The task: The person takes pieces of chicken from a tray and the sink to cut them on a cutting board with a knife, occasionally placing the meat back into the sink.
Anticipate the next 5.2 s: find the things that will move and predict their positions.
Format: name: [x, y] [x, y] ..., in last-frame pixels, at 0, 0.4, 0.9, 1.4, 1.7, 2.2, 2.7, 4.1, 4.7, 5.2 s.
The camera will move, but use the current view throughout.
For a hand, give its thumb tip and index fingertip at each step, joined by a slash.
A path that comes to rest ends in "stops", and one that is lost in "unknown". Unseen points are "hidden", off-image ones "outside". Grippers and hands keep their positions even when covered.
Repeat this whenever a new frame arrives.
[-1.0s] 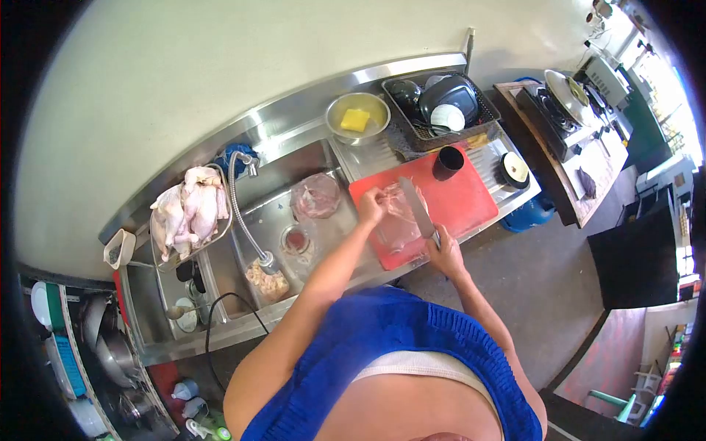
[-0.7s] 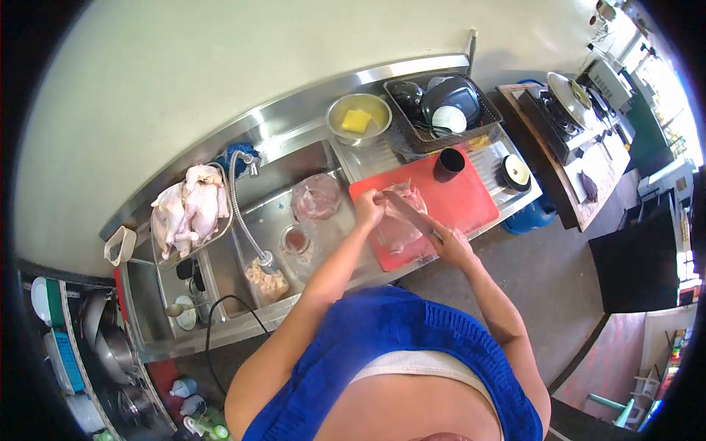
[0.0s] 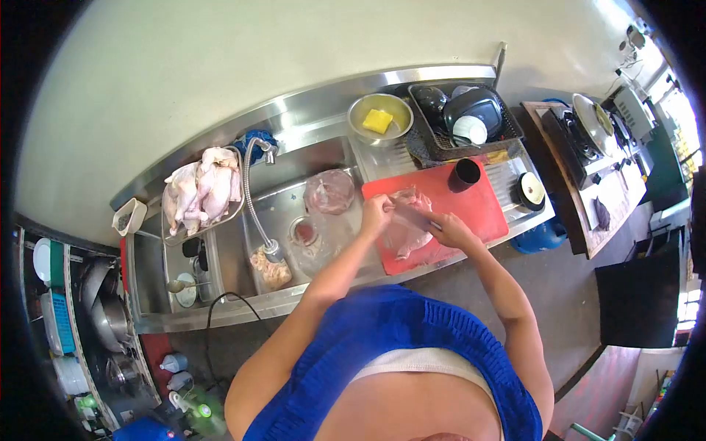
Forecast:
kitchen knife: [417, 216] [413, 218] [407, 206] [436, 199] [431, 205] [422, 212] [413, 214] [418, 223] [413, 224] [417, 218]
left hand: [389, 204]/[390, 203] [386, 207]/[387, 206] [376, 216]/[373, 216] [406, 203]/[404, 200] [410, 201]/[402, 199] [393, 204]/[393, 202] [390, 207]/[387, 205] [384, 216]/[390, 215] stops
right hand: [431, 225]/[421, 208] [426, 222]/[413, 205] [428, 214]/[417, 197] [452, 216]/[447, 195] [452, 229]/[444, 202] [443, 230]/[436, 207] [432, 225]/[423, 208] [435, 232]/[423, 216] [434, 230]/[426, 214] [428, 215]/[413, 206]

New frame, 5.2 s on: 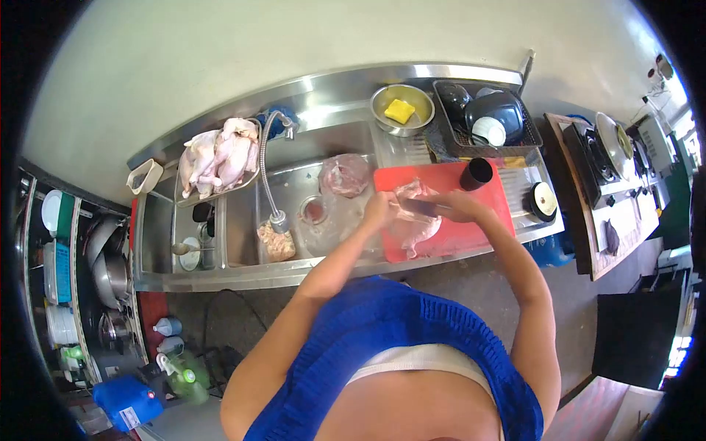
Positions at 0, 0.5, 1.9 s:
kitchen knife: [425, 207] [428, 210] [450, 249]
left hand: [394, 204]/[396, 203] [395, 204]/[395, 201] [421, 207]/[422, 203]
right hand: [435, 206]/[422, 195] [447, 209]/[431, 199] [430, 233]/[420, 222]

